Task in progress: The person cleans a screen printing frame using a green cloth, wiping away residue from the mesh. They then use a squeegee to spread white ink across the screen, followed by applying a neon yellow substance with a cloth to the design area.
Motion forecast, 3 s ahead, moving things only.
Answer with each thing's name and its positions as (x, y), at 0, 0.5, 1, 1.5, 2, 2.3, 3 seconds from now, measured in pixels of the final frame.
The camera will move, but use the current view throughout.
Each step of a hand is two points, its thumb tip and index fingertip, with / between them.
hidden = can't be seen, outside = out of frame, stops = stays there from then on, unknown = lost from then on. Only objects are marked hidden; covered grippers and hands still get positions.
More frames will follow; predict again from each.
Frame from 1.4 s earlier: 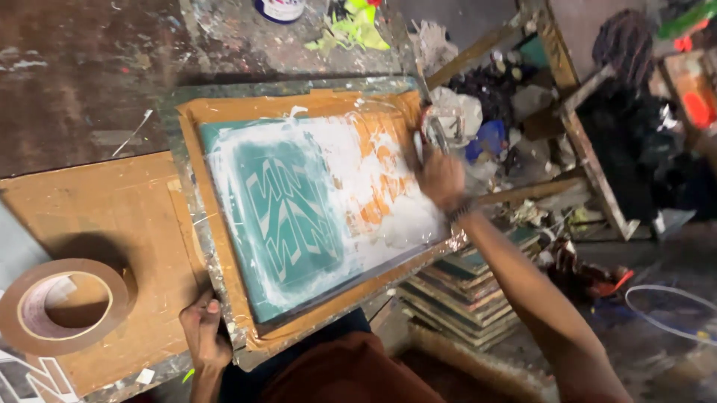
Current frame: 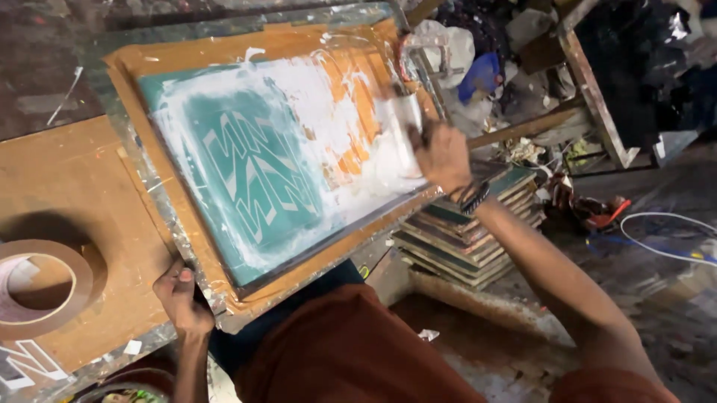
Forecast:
small ink-covered squeegee: (406, 121) (411, 165) (415, 113) (400, 190) (376, 88) (399, 126) (376, 137)
left hand: (188, 275)/(200, 266) (190, 274)/(203, 278) (187, 275)/(203, 288) (195, 283)/(195, 280) (180, 284)/(188, 287) (190, 282)/(200, 293) (184, 288)/(187, 287)
right hand: (419, 147)/(423, 137) (427, 187)/(411, 169) (413, 125)/(418, 116) (416, 188)/(394, 176) (384, 104)/(386, 93) (397, 140)/(388, 116) (391, 152)/(366, 139)

